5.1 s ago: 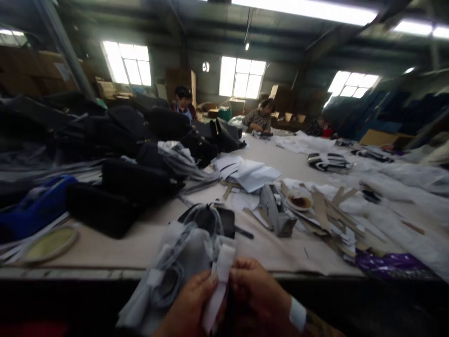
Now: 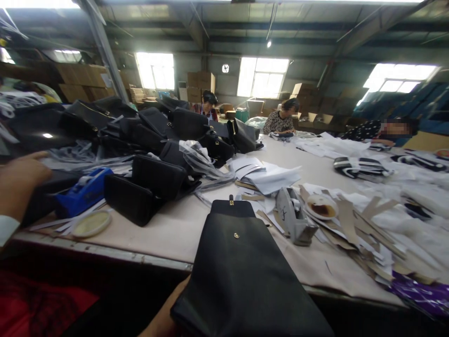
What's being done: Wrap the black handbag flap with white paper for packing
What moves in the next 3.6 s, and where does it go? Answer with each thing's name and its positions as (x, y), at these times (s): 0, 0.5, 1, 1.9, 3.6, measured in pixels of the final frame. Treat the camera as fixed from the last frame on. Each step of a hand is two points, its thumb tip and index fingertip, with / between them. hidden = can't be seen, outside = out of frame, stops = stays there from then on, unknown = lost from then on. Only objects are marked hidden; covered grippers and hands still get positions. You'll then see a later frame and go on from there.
black handbag: (239, 276) (237, 274) (236, 272) (234, 269) (240, 227)

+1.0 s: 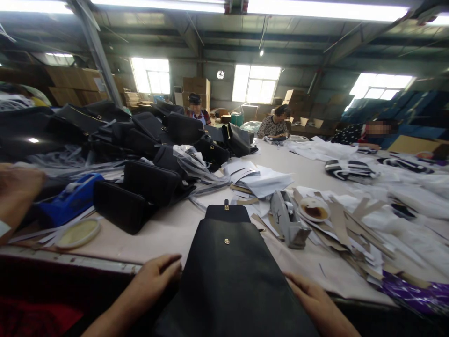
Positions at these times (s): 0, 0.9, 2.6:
black handbag: (230, 279) (229, 276) (235, 232)
left hand: (186, 256)/(187, 252) (230, 258)/(236, 235) (235, 276)/(252, 255)
right hand: (281, 270)/(274, 270) (254, 252)/(251, 241) (276, 226)/(271, 222)

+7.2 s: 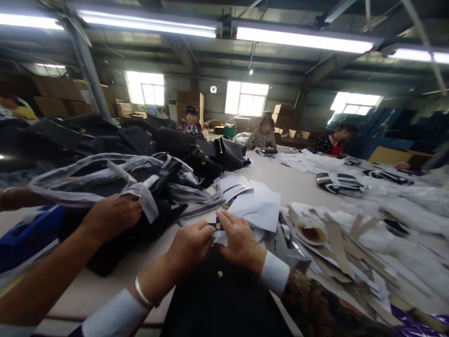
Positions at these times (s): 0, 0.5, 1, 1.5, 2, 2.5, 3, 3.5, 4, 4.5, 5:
white paper sheet: (220, 237) (224, 217) (224, 225) (227, 225) (224, 249) (223, 277) (217, 270) (223, 272) (221, 274) (221, 275) (226, 280)
left hand: (209, 236)/(214, 237) (208, 226)/(210, 226) (216, 231)/(213, 234) (213, 234)/(215, 237) (190, 270)/(190, 279) (184, 322)/(190, 333) (241, 320)/(244, 318) (212, 249)/(208, 251) (189, 268)/(188, 254) (187, 270)/(188, 250) (237, 287)/(247, 275)
right hand: (219, 244)/(218, 212) (238, 233)/(233, 205) (230, 236)/(226, 211) (236, 237)/(229, 220) (260, 268)/(246, 262) (271, 289)/(257, 290) (274, 328)/(238, 290) (269, 298)/(258, 308) (261, 298)/(251, 306) (265, 312)/(255, 322) (265, 314)/(254, 325)

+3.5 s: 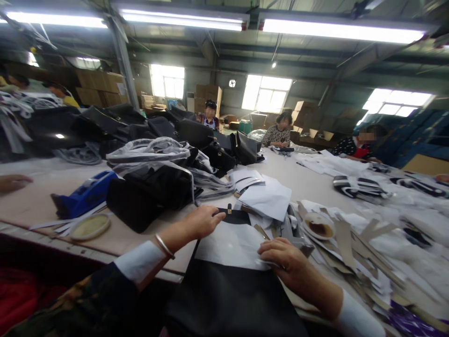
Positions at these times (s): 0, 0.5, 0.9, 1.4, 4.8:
white paper sheet: (232, 245) (227, 245) (228, 242) (233, 249) (248, 242)
left hand: (226, 219)/(222, 223) (205, 233)/(204, 224) (204, 233)/(206, 220) (244, 252)/(253, 245) unknown
right hand: (270, 262)/(261, 266) (264, 260)/(255, 263) (266, 269)/(257, 274) (266, 272)/(256, 278) unknown

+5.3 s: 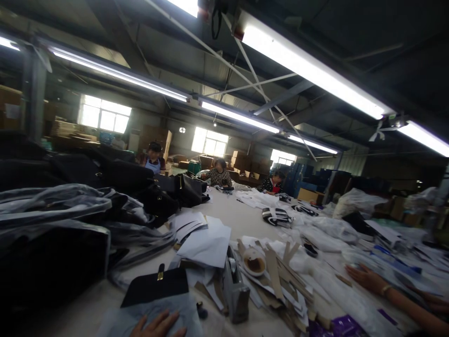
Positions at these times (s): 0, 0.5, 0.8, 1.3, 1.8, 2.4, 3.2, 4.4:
black handbag: (156, 307) (156, 307) (156, 307) (156, 307) (156, 307) (156, 307) (156, 307) outside
narrow white foam strip: hidden outside (297, 312) (134, 304) (133, 320) (150, 314) (154, 320) (141, 326)

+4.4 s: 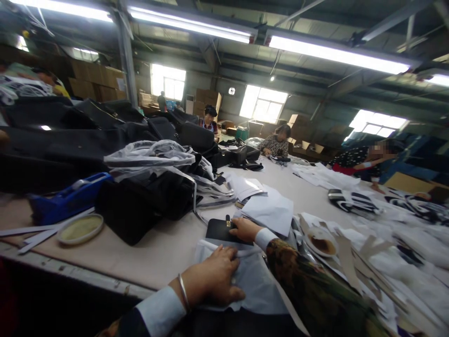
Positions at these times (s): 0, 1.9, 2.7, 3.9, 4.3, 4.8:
black handbag: (235, 286) (244, 329) stops
left hand: (244, 301)/(242, 262) (222, 309)/(226, 308) (224, 298)/(229, 279) (225, 300)/(229, 278) (225, 301)/(227, 272) (225, 300)/(228, 269)
right hand: (231, 233)/(231, 226) (243, 284)/(231, 277) (235, 277)/(238, 286) (235, 280)/(240, 289) (240, 288)/(235, 288) (238, 289)/(237, 287)

